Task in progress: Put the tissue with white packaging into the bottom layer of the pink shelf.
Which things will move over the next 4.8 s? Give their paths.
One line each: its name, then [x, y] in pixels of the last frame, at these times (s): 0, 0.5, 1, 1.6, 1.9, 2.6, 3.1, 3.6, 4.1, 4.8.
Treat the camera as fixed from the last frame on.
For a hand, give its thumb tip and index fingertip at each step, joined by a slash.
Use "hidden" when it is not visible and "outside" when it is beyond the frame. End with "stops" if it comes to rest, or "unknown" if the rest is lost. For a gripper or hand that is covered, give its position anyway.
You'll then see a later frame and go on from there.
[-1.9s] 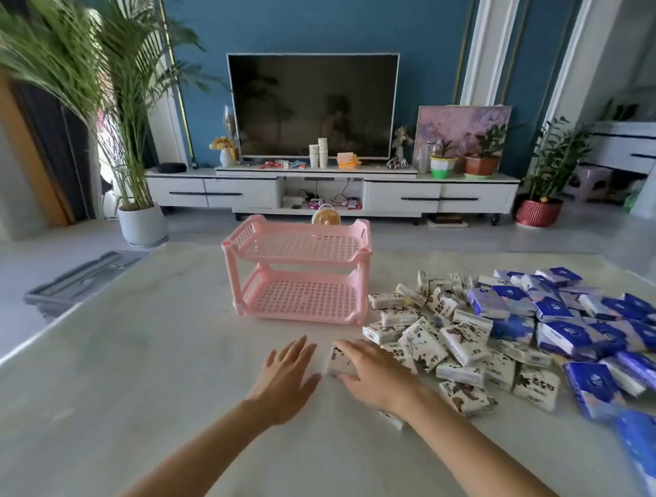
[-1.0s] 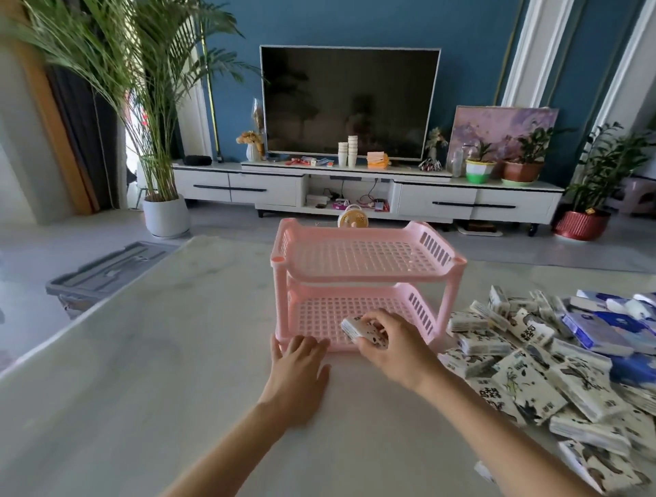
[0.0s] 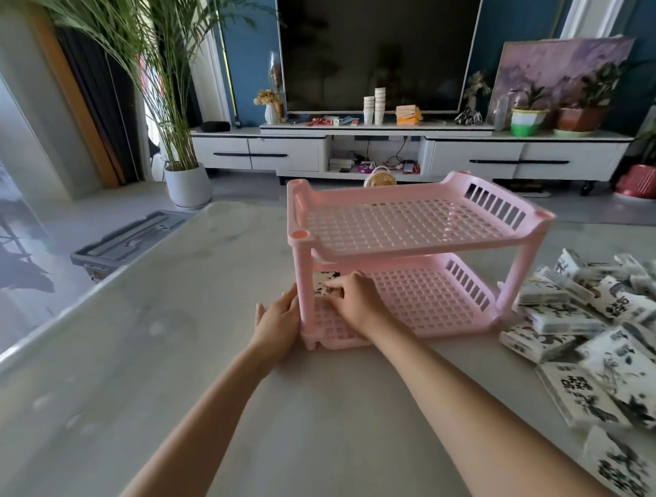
white printed tissue pack: [619, 464] [619, 464] [619, 464] [590, 476] [476, 397] [359, 278] [352, 280] [354, 282] [352, 278] [357, 275]
left hand: [292, 297]/[312, 294] [294, 293]/[318, 292] [519, 425]/[515, 387] outside/[568, 424] [451, 359]/[487, 413] [281, 292]/[288, 280] [290, 283]/[316, 287] [290, 283]/[314, 301] [285, 284]/[308, 287] [462, 393]/[469, 362]
right hand: [321, 296]/[321, 281] [351, 296]/[352, 269] [619, 464]/[597, 435] outside/[577, 440] [479, 418]/[471, 406] [367, 262]/[370, 282] [329, 308]/[343, 260] [331, 292]/[338, 266] [328, 288]/[342, 267] [610, 391]/[591, 359]

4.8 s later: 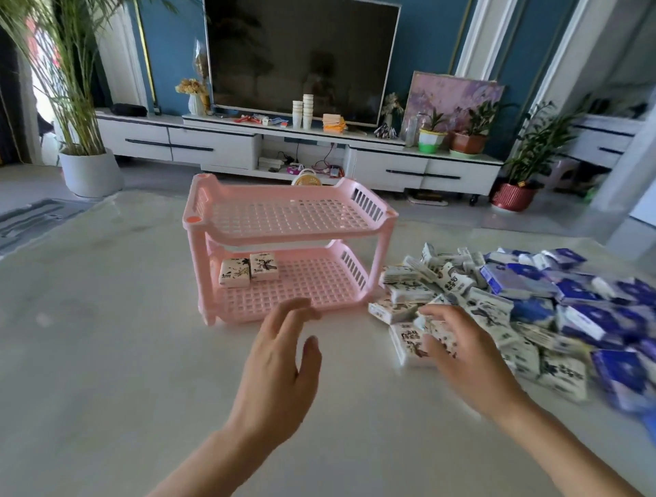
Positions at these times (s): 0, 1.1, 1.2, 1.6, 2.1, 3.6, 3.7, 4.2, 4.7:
white printed tissue pack: [439, 330] [300, 286] [292, 272] [290, 261] hidden [295, 262] stops
white printed tissue pack: hidden [437, 328] [437, 328] [437, 328] [437, 328] [436, 326] [441, 321] [314, 265] [322, 263]
left hand: [313, 336]/[323, 316] [222, 307]/[167, 281] [224, 305]/[186, 283] [220, 295]/[215, 282] [215, 295]/[215, 275] [320, 375]/[327, 364] [318, 375]/[324, 366] [285, 357]/[285, 338] [289, 336]/[296, 294]
right hand: [418, 332]/[409, 312] [301, 304]/[303, 277] [287, 284]/[293, 267] [282, 271]/[292, 258] [225, 280]/[266, 230] [448, 336]/[448, 320] [453, 326]/[452, 308] [322, 272]/[321, 261] [336, 262]/[342, 259]

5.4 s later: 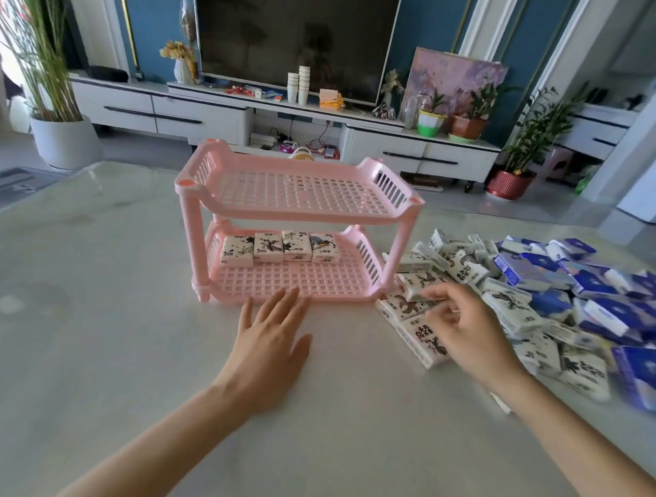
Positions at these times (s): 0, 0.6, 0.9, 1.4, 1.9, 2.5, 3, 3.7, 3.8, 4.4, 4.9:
white printed tissue pack: [424, 339] [423, 339] [399, 333] [330, 232] [322, 237] stops
white printed tissue pack: [507, 352] [507, 352] [507, 352] [507, 352] [507, 352] [491, 348] [502, 354] [318, 253] [317, 237] [301, 234] [300, 236]
white printed tissue pack: [501, 402] [501, 402] [501, 402] [501, 402] [501, 402] [501, 402] [506, 394] [264, 249] [263, 239] [273, 233] [272, 236]
left hand: [313, 336]/[306, 305] [321, 354]/[316, 332] [317, 356]/[315, 340] [300, 335]/[292, 311] [301, 332]/[296, 309] [539, 411]/[478, 323] [543, 409]/[500, 352] [282, 254]/[265, 237] [277, 237]/[261, 226] [295, 237]/[266, 220] [267, 242]/[262, 224]
right hand: [426, 315]/[415, 299] [423, 364]/[432, 330] [405, 354]/[402, 320] [325, 234]/[339, 219] [308, 239]/[328, 230] [508, 351]/[521, 329] [519, 353]/[520, 327] [321, 254]/[323, 249] [313, 240]/[318, 239] [298, 246]/[303, 227] [292, 243]/[298, 234]

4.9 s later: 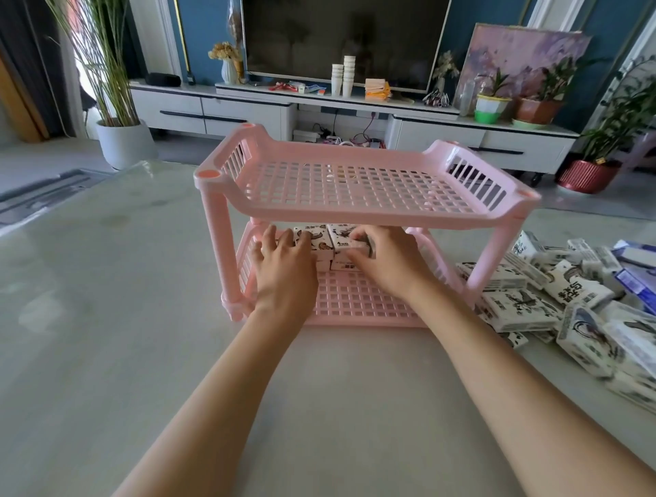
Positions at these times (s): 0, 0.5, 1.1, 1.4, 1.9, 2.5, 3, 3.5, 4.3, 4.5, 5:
white printed tissue pack: [632, 336] [632, 336] [632, 336] [632, 336] [632, 336] [622, 338] [462, 350] [287, 252] [283, 242] [285, 240] [287, 235]
white printed tissue pack: hidden hidden hidden hidden outside outside outside [462, 373] [389, 290] [392, 291] [386, 298]
left hand: [310, 248]/[304, 225] [298, 260]/[307, 232] [306, 262]/[308, 226] [321, 249]/[330, 211] [644, 417]/[653, 371] outside/[636, 293] [504, 401]/[487, 314] [300, 280]/[298, 227] [278, 258]/[290, 235] [272, 247]/[287, 235] [296, 265]/[302, 234]
right hand: [340, 249]/[347, 238] [364, 261]/[362, 218] [367, 262]/[369, 210] [381, 315]/[364, 258] outside outside outside [455, 413]/[452, 329] [378, 305]/[380, 258] [379, 309]/[384, 262] [377, 298]/[364, 286]

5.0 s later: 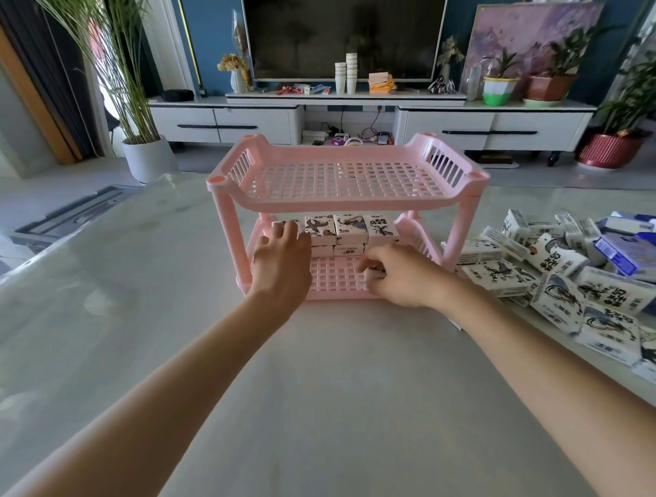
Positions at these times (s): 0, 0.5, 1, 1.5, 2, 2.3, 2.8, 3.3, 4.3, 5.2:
white printed tissue pack: [375, 275] [331, 272] [280, 269] [283, 268] [282, 268] [283, 268] [280, 267] [280, 267] [280, 267] hidden
white printed tissue pack: [610, 333] [610, 333] [610, 333] [610, 333] [610, 333] [610, 333] [610, 333] [610, 333] [583, 350] [291, 259]
white printed tissue pack: [652, 357] [652, 357] [652, 357] [652, 357] [652, 357] [652, 357] [652, 357] [643, 354] outside [345, 255]
left hand: [298, 252]/[301, 225] [274, 294]/[287, 284] [243, 301]/[262, 293] [265, 266]/[260, 256] [280, 276]/[266, 255] [277, 272]/[269, 252] [302, 338]/[310, 310] [613, 328]/[627, 290] [612, 392]/[618, 302] [278, 269]/[296, 236]
right hand: [367, 275]/[356, 266] [333, 276]/[325, 259] [286, 274]/[278, 260] [295, 258]/[296, 252] [301, 241]/[280, 230] [299, 241]/[278, 230] [477, 352]/[448, 336] outside outside/[653, 320] [327, 276]/[332, 233]

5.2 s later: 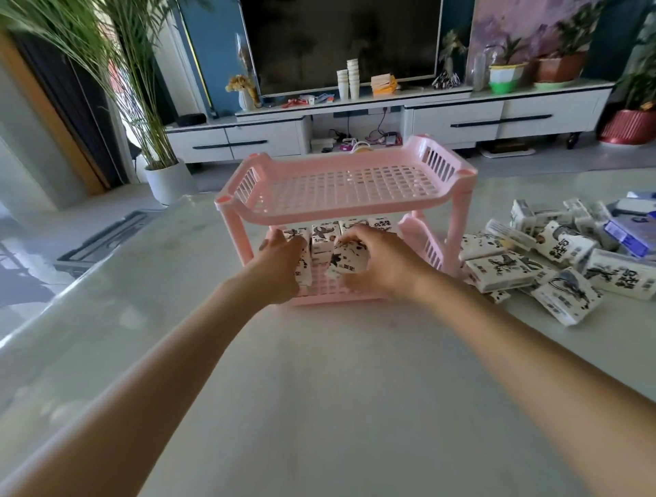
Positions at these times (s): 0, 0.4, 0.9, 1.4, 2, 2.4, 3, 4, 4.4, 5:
white printed tissue pack: [348, 258] [329, 275] [318, 274] [319, 275] [320, 273] [322, 273] [328, 273] [328, 273] [328, 273] hidden
white printed tissue pack: [567, 296] [567, 296] [567, 296] [567, 296] [567, 296] [567, 296] [567, 296] [574, 301] [605, 331] [337, 295]
white printed tissue pack: hidden hidden hidden hidden hidden hidden hidden outside outside [467, 315]
left hand: [287, 276]/[303, 244] [288, 282]/[307, 251] [287, 277]/[302, 255] [289, 283]/[301, 273] [291, 283]/[305, 255] [300, 286]/[313, 253] [320, 279]/[317, 257] [550, 314]/[584, 268] [603, 355]/[607, 295] [355, 324]/[339, 255]
right hand: [332, 280]/[334, 239] [321, 288]/[317, 255] [312, 288]/[318, 272] [318, 285]/[320, 269] [318, 284]/[322, 269] [320, 281]/[322, 266] [343, 257]/[334, 252] outside outside [438, 343]/[422, 274]

